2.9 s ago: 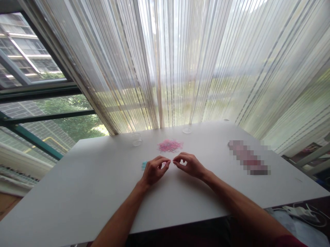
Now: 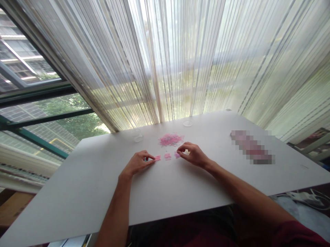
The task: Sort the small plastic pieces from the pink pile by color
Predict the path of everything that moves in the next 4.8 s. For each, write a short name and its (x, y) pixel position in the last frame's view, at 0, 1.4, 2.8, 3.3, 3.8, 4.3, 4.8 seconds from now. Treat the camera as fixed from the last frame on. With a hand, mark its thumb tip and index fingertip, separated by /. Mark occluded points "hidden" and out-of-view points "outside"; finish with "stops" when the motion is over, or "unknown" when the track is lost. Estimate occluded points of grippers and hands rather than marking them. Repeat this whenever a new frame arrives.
left hand: (155, 161)/(155, 160) (171, 144)/(172, 145) (173, 150)/(173, 152) (173, 150)/(174, 151) (175, 152)/(175, 153) (173, 150)/(173, 151) (170, 146)/(170, 147)
right hand: (179, 153)/(178, 154) (189, 138)/(187, 141) (188, 138)/(187, 141) (188, 139)/(187, 142) (188, 139)/(186, 141) (188, 139)/(186, 142) (183, 147)/(180, 146)

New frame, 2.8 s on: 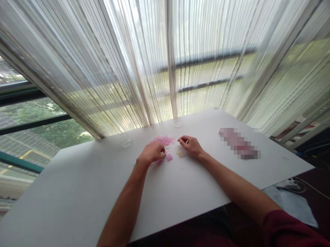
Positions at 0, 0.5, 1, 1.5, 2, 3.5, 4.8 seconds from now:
small pink plastic piece: hidden hidden hidden hidden (164, 150) (162, 164) (144, 164)
left hand: (164, 154)/(165, 155) (164, 154)/(165, 154) (166, 155)/(166, 156) (165, 153)/(165, 154) (161, 150)/(161, 151) (159, 167)/(159, 164) (143, 164)/(141, 164)
right hand: (179, 140)/(178, 143) (178, 140)/(178, 143) (179, 140)/(177, 143) (179, 140)/(177, 143) (174, 149)/(171, 148) (166, 164)/(165, 165) (167, 162)/(166, 164)

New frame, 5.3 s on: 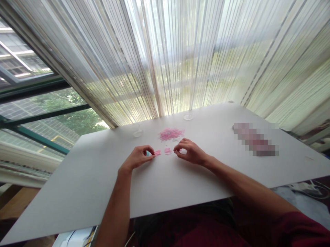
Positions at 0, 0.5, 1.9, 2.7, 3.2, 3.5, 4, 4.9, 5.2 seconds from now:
small pink plastic piece: hidden hidden hidden hidden hidden (158, 134) (168, 153) (171, 156) (171, 155)
left hand: (155, 156)/(153, 156) (155, 157)/(153, 156) (157, 152)/(156, 150) (157, 134)/(158, 134) (154, 133)/(155, 134) (157, 135)/(157, 135) (166, 156)/(167, 154) (168, 158)/(170, 155) (167, 157)/(169, 157)
right hand: (176, 152)/(175, 153) (176, 152)/(175, 153) (185, 135)/(184, 137) (191, 129)/(189, 132) (190, 129)/(188, 132) (190, 130)/(188, 133) (190, 130)/(189, 133) (174, 156)/(173, 157) (174, 157)/(173, 156)

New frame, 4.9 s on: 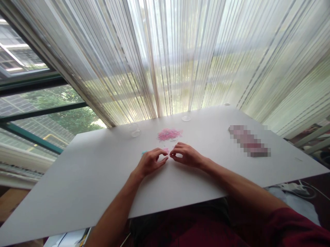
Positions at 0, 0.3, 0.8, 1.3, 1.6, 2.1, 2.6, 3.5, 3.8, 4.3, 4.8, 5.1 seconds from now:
small pink plastic piece: (169, 156) (169, 155) (168, 155) (166, 154) (167, 154) (169, 154) (170, 155) (165, 157) (166, 156) (154, 153) stops
left hand: (166, 158)/(167, 156) (165, 157)/(167, 157) (164, 157)/(166, 157) (163, 155)/(164, 155) (164, 156)/(166, 155) (166, 157)/(168, 156) (167, 157)/(168, 155) (163, 158)/(163, 158) (163, 158)/(164, 157) (152, 153)/(153, 152) stops
right hand: (172, 156)/(171, 157) (171, 157)/(171, 156) (172, 156)/(172, 157) (174, 152)/(174, 153) (174, 152)/(171, 149) (172, 156)/(170, 155) stops

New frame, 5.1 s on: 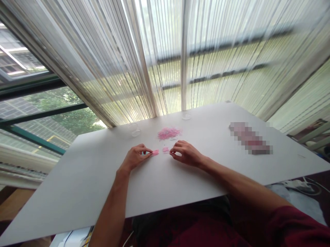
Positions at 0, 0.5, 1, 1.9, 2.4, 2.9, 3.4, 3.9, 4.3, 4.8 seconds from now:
left hand: (153, 153)/(153, 153) (153, 155)/(153, 154) (156, 157)/(154, 155) (155, 154)/(155, 155) (156, 155)/(155, 156) (155, 137)/(157, 133) (160, 130)/(161, 131) (167, 133)/(167, 131) (174, 139)/(175, 140) (170, 130)/(172, 130)
right hand: (172, 153)/(171, 155) (172, 153)/(172, 155) (172, 153)/(172, 155) (189, 128)/(188, 131) (188, 129)/(187, 132) stops

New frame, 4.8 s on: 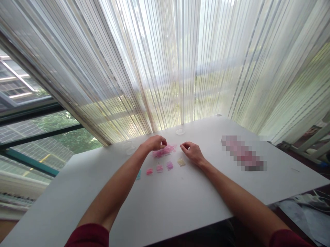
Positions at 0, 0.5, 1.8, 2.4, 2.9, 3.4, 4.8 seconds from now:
small pink plastic piece: hidden hidden hidden (154, 149) (159, 163) (163, 169) (149, 169)
left hand: (164, 146)/(166, 147) (156, 157)/(156, 154) (155, 156)/(155, 157) (154, 150)/(154, 151) (158, 165)/(160, 164) (161, 171)/(162, 169) (148, 170)/(148, 171)
right hand: (181, 145)/(180, 148) (182, 146)/(181, 148) (181, 146)/(181, 149) (181, 146)/(180, 148) (168, 163)/(166, 158) (166, 168)/(165, 170) (169, 164)/(168, 165)

